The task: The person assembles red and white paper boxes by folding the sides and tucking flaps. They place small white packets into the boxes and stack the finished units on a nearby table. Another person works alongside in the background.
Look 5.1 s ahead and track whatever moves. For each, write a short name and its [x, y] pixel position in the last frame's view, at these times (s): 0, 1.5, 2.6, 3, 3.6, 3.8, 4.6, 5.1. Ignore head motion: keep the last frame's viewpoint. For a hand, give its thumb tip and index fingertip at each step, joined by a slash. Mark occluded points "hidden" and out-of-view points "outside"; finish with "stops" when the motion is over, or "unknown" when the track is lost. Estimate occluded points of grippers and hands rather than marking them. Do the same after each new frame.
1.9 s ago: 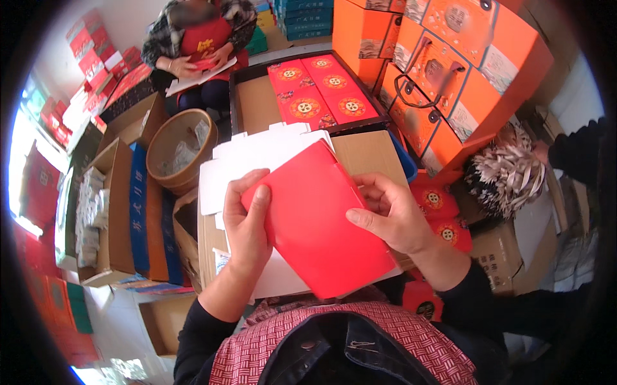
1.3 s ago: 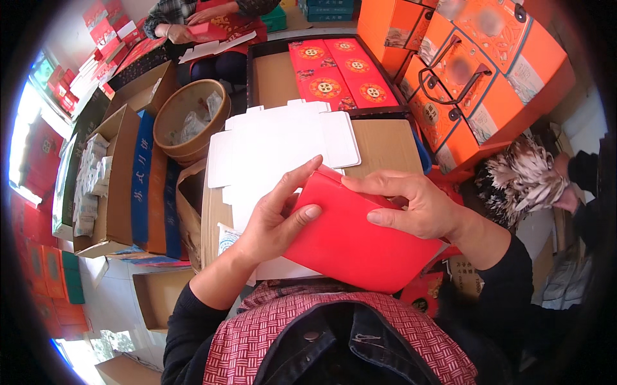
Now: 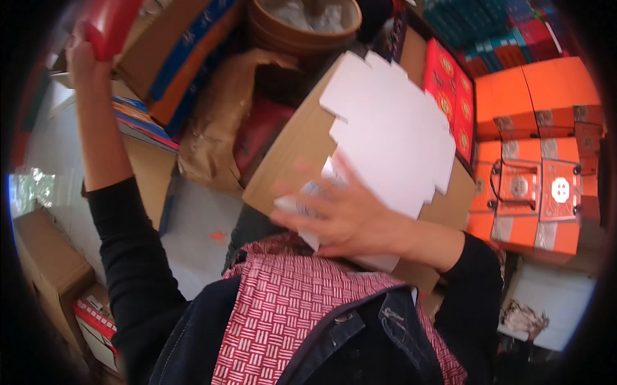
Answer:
red paper box: [111, 19] [432, 227] [429, 236] [429, 233] [424, 235] [417, 238] [432, 244] [421, 248]
left hand: [97, 31]/[99, 26] [421, 192]/[425, 145] [434, 186]/[442, 137] [433, 196]/[446, 152] [428, 186]/[431, 175] [420, 185]/[421, 177] [431, 200]/[429, 185] [437, 217]/[433, 198]
right hand: [317, 247]/[281, 215] [454, 222]/[479, 199] [462, 191]/[445, 168] [454, 193]/[445, 170] [459, 199]/[451, 187] [449, 199]/[440, 193] [455, 227]/[454, 206] [452, 231]/[446, 221]

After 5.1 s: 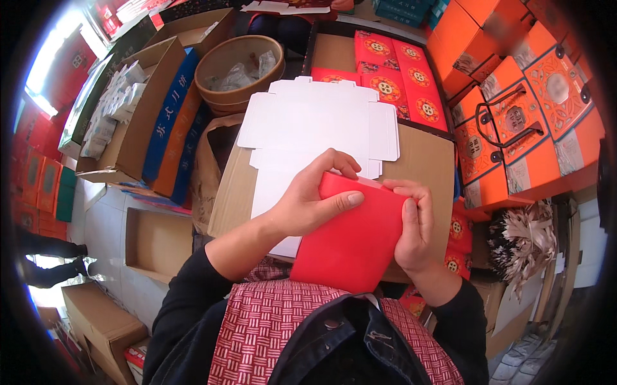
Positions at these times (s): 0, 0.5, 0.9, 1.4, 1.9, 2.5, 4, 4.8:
red paper box: [347, 234] [350, 211] [417, 163] [481, 274] [466, 229] stops
red and white paper box: [304, 135] [304, 135] [304, 135] [304, 135] [304, 135] [314, 177] [312, 172] [341, 199]
left hand: [355, 195]/[352, 178] [333, 130]/[335, 141] [359, 190]/[360, 176] [352, 204]/[359, 187] [234, 185]/[232, 162] [276, 262]/[286, 218] [281, 232]/[281, 205] [266, 236]/[262, 227]
right hand: [405, 204]/[394, 196] [379, 176]/[376, 155] [403, 214]/[401, 183] [458, 283]/[461, 279] [461, 238]/[452, 251] [350, 258]/[352, 236] [314, 239]/[301, 203] [378, 122]/[380, 132]

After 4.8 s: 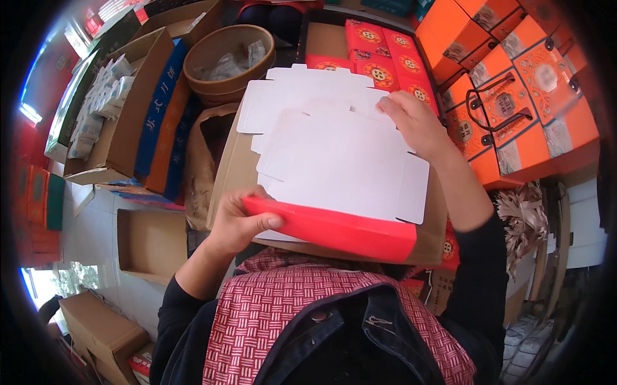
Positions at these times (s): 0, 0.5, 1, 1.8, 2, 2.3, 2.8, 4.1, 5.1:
red and white paper box: [342, 183] [349, 199] [333, 217] [335, 223] [332, 225] [325, 227] [320, 220] [322, 131] [311, 130]
left hand: [277, 222]/[270, 213] [315, 194]/[309, 190] [302, 204]/[306, 196] [313, 214]/[313, 206] [310, 213]/[312, 205] [299, 208]/[305, 202] [286, 189]/[297, 192] [343, 174]/[344, 154] [338, 175]/[339, 156]
right hand: [380, 106]/[381, 116] [357, 157]/[359, 161] [334, 222]/[307, 179] [320, 188]/[302, 167] [322, 192]/[305, 171] [323, 201]/[304, 179] [332, 204]/[300, 175] [366, 174]/[360, 138] [360, 136]/[350, 121]

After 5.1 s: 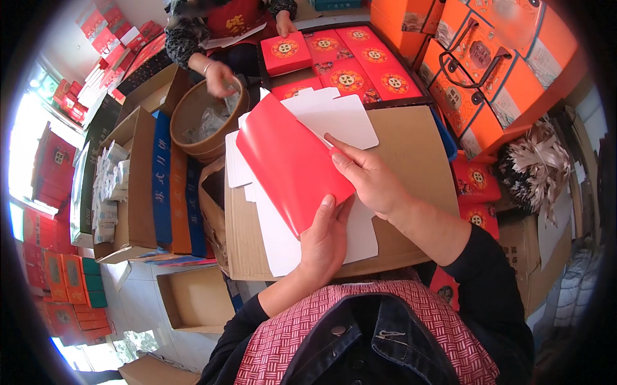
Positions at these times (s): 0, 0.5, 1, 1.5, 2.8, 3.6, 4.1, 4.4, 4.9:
red and white paper box: [294, 162] [291, 165] [302, 170] [322, 168] [365, 216] [370, 215] [372, 216] [379, 218] [383, 219]
left hand: [328, 198]/[327, 177] [328, 196]/[327, 176] [343, 207]/[336, 180] [351, 219]/[347, 190] [320, 170]/[304, 135] [316, 157]/[328, 147] [320, 160]/[328, 147] [328, 165]/[334, 152] [336, 167]/[326, 144]
right hand: [335, 153]/[325, 140] [337, 150]/[321, 145] [348, 179]/[343, 144] [352, 189]/[343, 153] [403, 163]/[398, 122] [407, 141]/[388, 144] [409, 142]/[396, 139] [415, 129]/[404, 139] [370, 154]/[347, 142]

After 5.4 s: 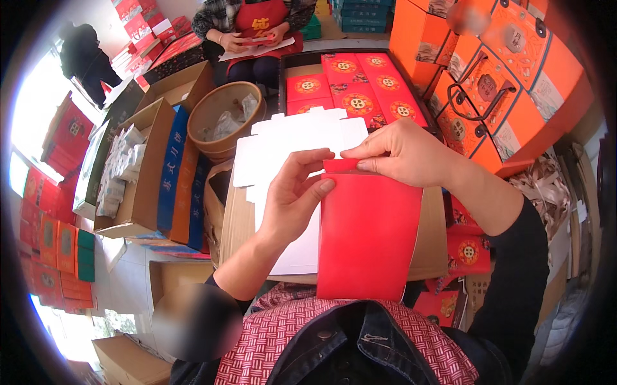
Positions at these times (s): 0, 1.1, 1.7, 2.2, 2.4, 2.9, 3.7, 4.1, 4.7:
red and white paper box: [367, 233] [365, 231] [359, 237] [365, 236] [344, 247] [351, 236] [347, 237] [349, 250] [357, 240]
small white and blue packet: hidden hidden hidden hidden hidden hidden [124, 142] [363, 222] [429, 253]
left hand: [329, 183]/[323, 155] [335, 185]/[329, 176] [331, 177]/[332, 174] [314, 216]/[308, 219] [280, 246]/[273, 245] [156, 206]/[152, 204] [133, 148]/[121, 145] [315, 266]/[315, 185] [317, 282]/[327, 218]
right hand: [364, 166]/[346, 155] [397, 165]/[392, 162] [394, 184]/[387, 159] [380, 223]/[365, 186] [364, 230]/[334, 199] [377, 225]/[357, 198] [369, 200]/[363, 156] [399, 197]/[386, 181] [452, 230]/[460, 221]

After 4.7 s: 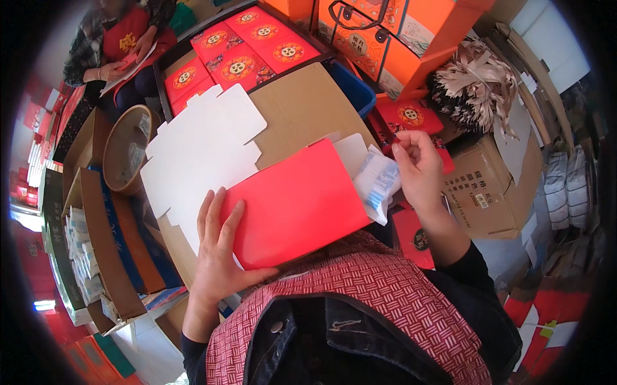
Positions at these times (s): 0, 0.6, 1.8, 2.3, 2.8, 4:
red and white paper box: [294, 205] [309, 200] [256, 198] [256, 194] [256, 199] [263, 209]
left hand: [277, 267]/[246, 203] [243, 211]/[237, 191] [172, 186]/[190, 173] [173, 188]/[184, 163] [181, 184]/[199, 179] [227, 213]/[189, 186]
right hand: [391, 149]/[396, 137] [352, 215]/[346, 204] [271, 137]/[250, 110] [268, 150]/[258, 116] [266, 125]/[264, 86] [222, 171]/[187, 167]

